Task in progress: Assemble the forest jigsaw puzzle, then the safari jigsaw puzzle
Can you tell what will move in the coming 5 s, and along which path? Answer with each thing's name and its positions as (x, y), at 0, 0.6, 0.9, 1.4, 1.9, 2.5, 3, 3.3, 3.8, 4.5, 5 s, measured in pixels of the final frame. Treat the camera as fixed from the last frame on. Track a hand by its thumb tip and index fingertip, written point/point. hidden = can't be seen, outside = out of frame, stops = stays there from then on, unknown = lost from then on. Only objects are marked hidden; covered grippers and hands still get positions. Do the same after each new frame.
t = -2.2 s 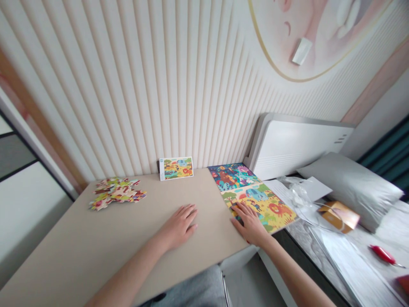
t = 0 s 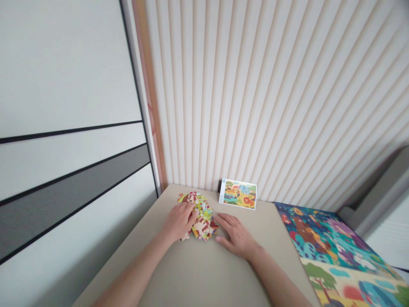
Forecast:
pile of loose jigsaw pieces: (199, 217) (208, 236) (211, 240) (214, 245) (214, 252) (210, 257) stops
safari picture card: (238, 194) (238, 194) (238, 194) (237, 193) (243, 192) (224, 206) (224, 206) (223, 205) (225, 212) (221, 237) (221, 203)
left hand: (196, 213)/(197, 205) (209, 225)/(212, 216) (208, 221)/(211, 212) (215, 227)/(221, 218) (213, 218)/(218, 216) (206, 212)/(206, 199) (207, 210)/(208, 207) (207, 211)/(204, 196) (208, 211)/(208, 205) (199, 202)/(200, 203) (197, 202)/(204, 203)
right hand: (218, 240)/(215, 218) (218, 242)/(215, 220) (232, 219)/(227, 217) (251, 206)/(258, 198) (256, 205)/(254, 204) (246, 210)/(241, 208) (243, 209)/(245, 199) (245, 208)/(242, 201) (248, 207)/(243, 214) (242, 213)/(240, 199) (242, 212)/(240, 215)

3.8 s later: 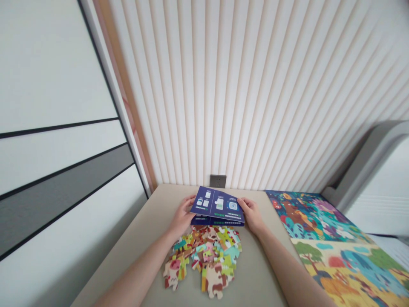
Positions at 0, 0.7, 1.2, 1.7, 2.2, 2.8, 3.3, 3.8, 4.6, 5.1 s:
pile of loose jigsaw pieces: (206, 254) (206, 254) (206, 254) (206, 254) (206, 254) (206, 254) (206, 254) (206, 254) (205, 263) (220, 278)
safari picture card: (218, 206) (216, 230) (213, 198) (211, 198) hidden hidden hidden hidden hidden hidden
farm picture card: hidden hidden hidden hidden (229, 181) (213, 205) (226, 186) (221, 182) stops
dark forest picture card: hidden (207, 194) (210, 197) (213, 200) (217, 203) hidden hidden hidden hidden hidden
left hand: (200, 207)/(200, 201) (190, 199)/(192, 199) (188, 199)/(196, 199) (180, 197)/(196, 196) (197, 207)/(200, 200) (191, 205)/(202, 201) (189, 198)/(191, 193) (196, 203)/(199, 204) (209, 243)/(216, 225) (219, 241)/(224, 233)
right hand: (240, 198)/(236, 205) (234, 204)/(232, 191) (235, 203)/(233, 207) (231, 209)/(227, 197) (253, 188)/(253, 200) (233, 191)/(237, 201) (239, 192)/(241, 200) (234, 187)/(236, 188) (229, 251)/(225, 230) (250, 234)/(245, 225)

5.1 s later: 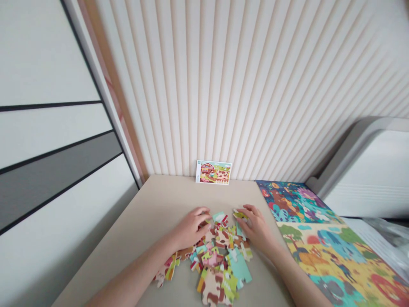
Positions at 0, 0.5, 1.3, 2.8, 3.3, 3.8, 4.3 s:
green and white jigsaw piece: (240, 214) (239, 212) (238, 209) (241, 208) (251, 214) stops
brown-spotted cream jigsaw piece: hidden hidden hidden (217, 236) (217, 236) (222, 227) (231, 215)
left hand: (211, 227)/(217, 220) (210, 226)/(216, 217) (210, 226)/(215, 218) (211, 227)/(216, 214) (217, 251)/(222, 228) (216, 241)/(217, 231) (212, 224)/(212, 227)
right hand: (240, 219)/(236, 212) (226, 223)/(225, 215) (239, 238)/(234, 217) (249, 205)/(245, 201) (246, 214)/(243, 210) (227, 231)/(228, 228) (233, 218)/(235, 232)

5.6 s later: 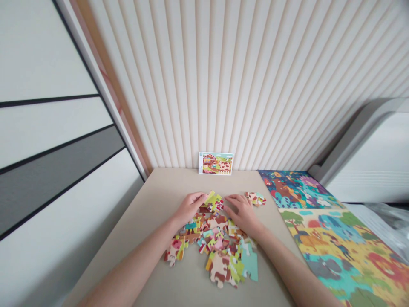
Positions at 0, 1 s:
lime green jigsaw piece: (212, 200) (188, 195)
red and white jigsaw piece: (220, 205) (256, 199)
left hand: (208, 195)/(212, 200) (186, 191)/(188, 188)
right hand: (226, 207)/(224, 201) (255, 201)/(262, 212)

